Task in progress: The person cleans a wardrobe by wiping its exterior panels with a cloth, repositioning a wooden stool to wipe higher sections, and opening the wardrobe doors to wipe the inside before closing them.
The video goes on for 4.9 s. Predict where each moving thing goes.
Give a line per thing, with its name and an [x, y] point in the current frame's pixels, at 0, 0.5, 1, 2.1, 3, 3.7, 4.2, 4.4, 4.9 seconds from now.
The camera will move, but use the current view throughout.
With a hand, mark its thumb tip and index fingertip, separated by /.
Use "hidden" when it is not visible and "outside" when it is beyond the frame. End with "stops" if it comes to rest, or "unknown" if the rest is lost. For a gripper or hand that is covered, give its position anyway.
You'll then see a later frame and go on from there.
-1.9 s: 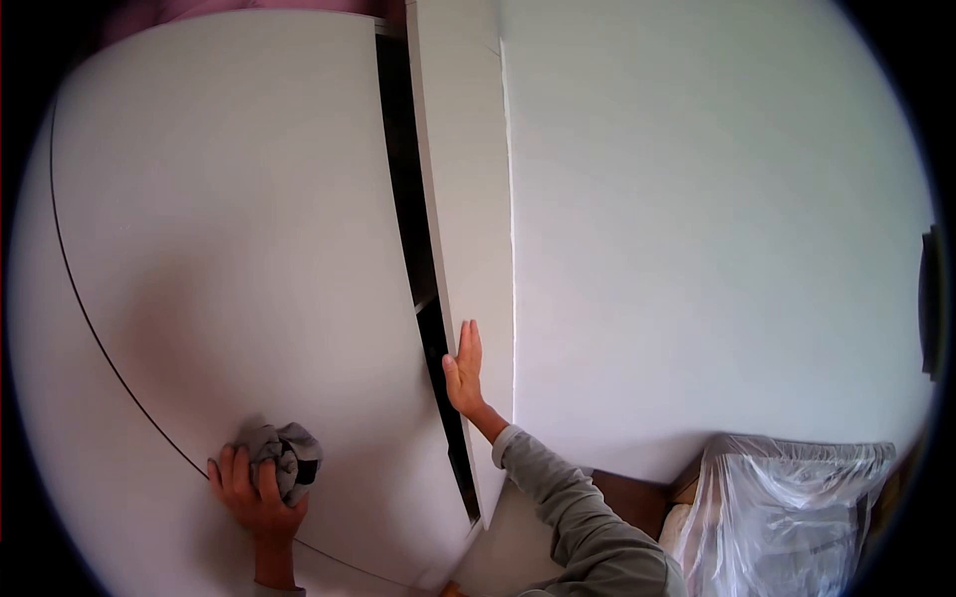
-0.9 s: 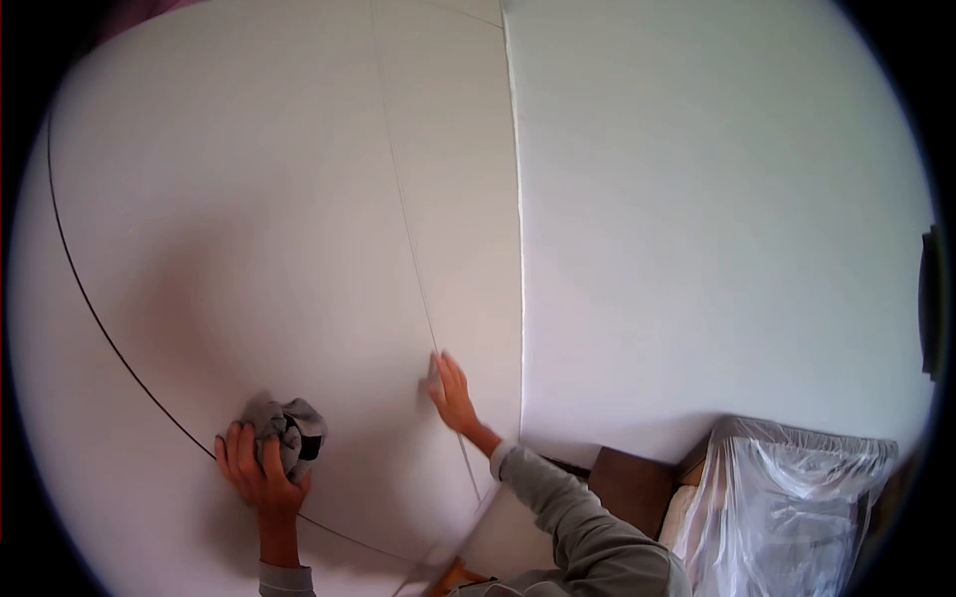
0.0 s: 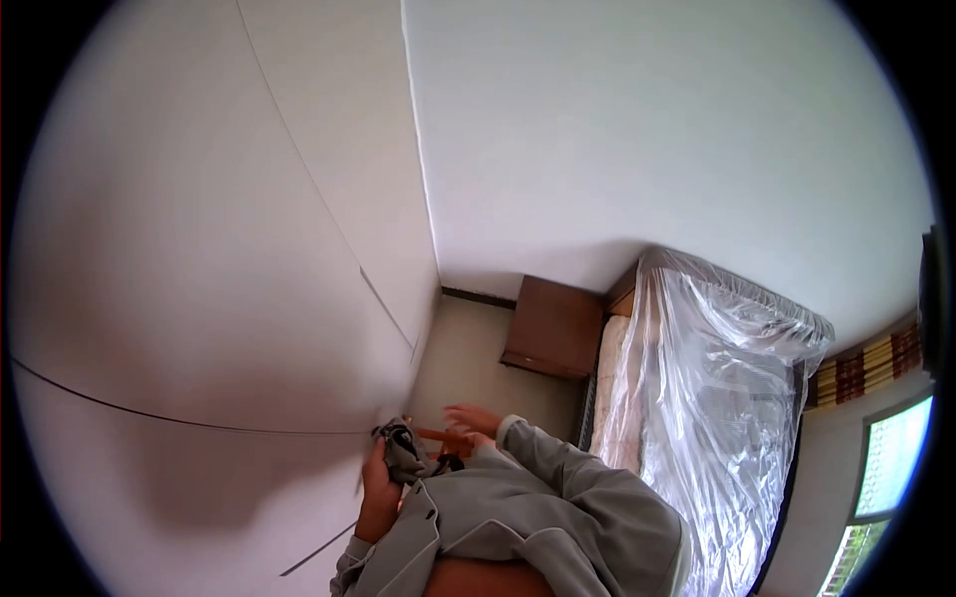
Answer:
grey cleaning cloth: [403, 451] [441, 451] [549, 456] [542, 467] [549, 457] [519, 467] [530, 520] [527, 527] [537, 524]
left hand: [376, 438]/[387, 431] [394, 479]/[398, 475] [302, 477]/[293, 466] [230, 446]/[208, 443] [218, 478]/[190, 478] [277, 541]/[261, 541] [283, 542]/[272, 538] [281, 541]/[270, 535] [277, 544]/[267, 543]
right hand: [450, 422]/[443, 416] [450, 439]/[447, 432] [543, 456]/[547, 451] [538, 473]/[542, 463] [552, 451]/[547, 452] [527, 463]/[517, 456] [528, 526]/[527, 516] [527, 528]/[526, 521] [533, 525]/[536, 519]

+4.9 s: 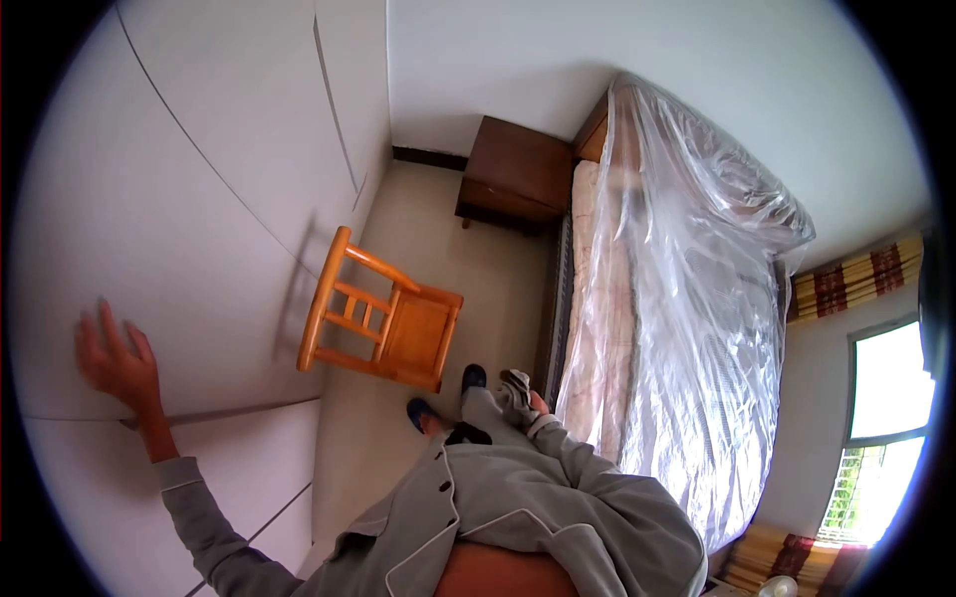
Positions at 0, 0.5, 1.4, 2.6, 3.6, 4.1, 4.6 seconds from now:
grey cleaning cloth: [514, 396] [490, 364] [511, 347] [513, 334] [510, 339] [512, 344] [491, 305]
left hand: [113, 317]/[95, 293] [51, 259]/[40, 228] [44, 284]/[31, 260] [46, 281]/[35, 255] [39, 290]/[27, 271] [41, 281]/[28, 259] [129, 182]/[111, 161]
right hand: [510, 396]/[512, 390] [493, 367]/[497, 354] [515, 352]/[518, 345] [519, 339]/[519, 334] [516, 340]/[514, 340] [516, 346]/[515, 344] [494, 302]/[494, 303]

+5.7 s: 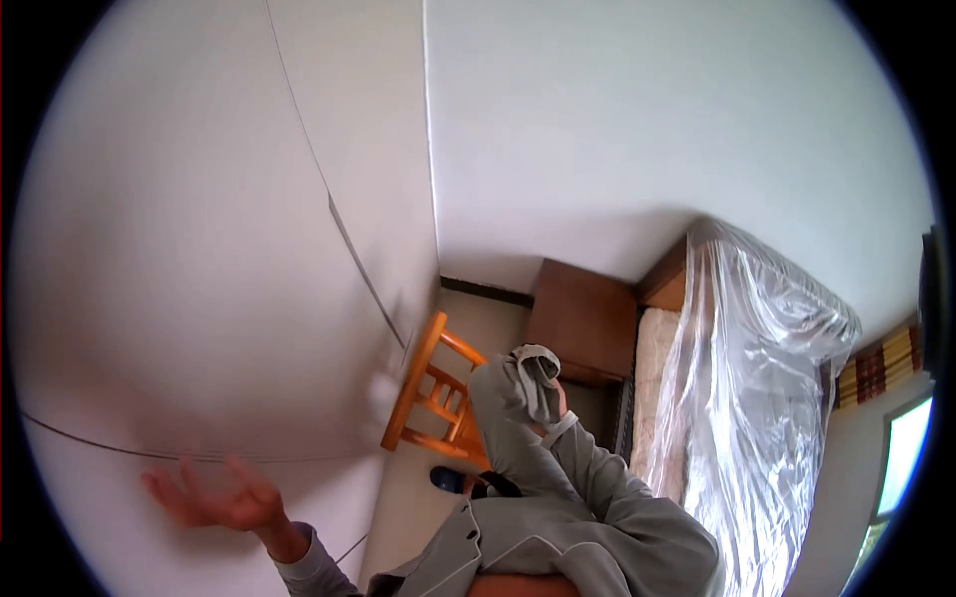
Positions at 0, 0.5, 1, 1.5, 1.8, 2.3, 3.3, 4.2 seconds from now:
grey cleaning cloth: [533, 382] [367, 120] [348, 67] outside hidden hidden hidden outside
left hand: [209, 455]/[166, 456] [201, 347]/[170, 328] [226, 391]/[198, 369] unknown
right hand: [536, 373]/[522, 361] [374, 127]/[382, 108] [338, 83]/[357, 50] outside unknown

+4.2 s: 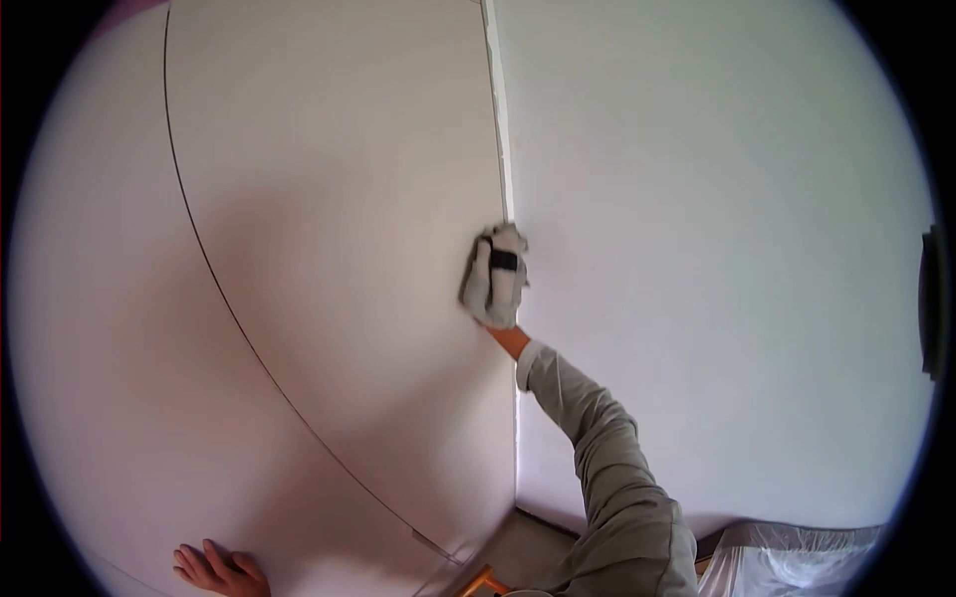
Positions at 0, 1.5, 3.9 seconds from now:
grey cleaning cloth: [494, 275] [141, 253] [405, 213]
left hand: outside/[245, 591] [295, 594]/[276, 587] [162, 537]/[110, 500]
right hand: [488, 312]/[488, 309] [168, 180]/[132, 123] [423, 227]/[414, 158]

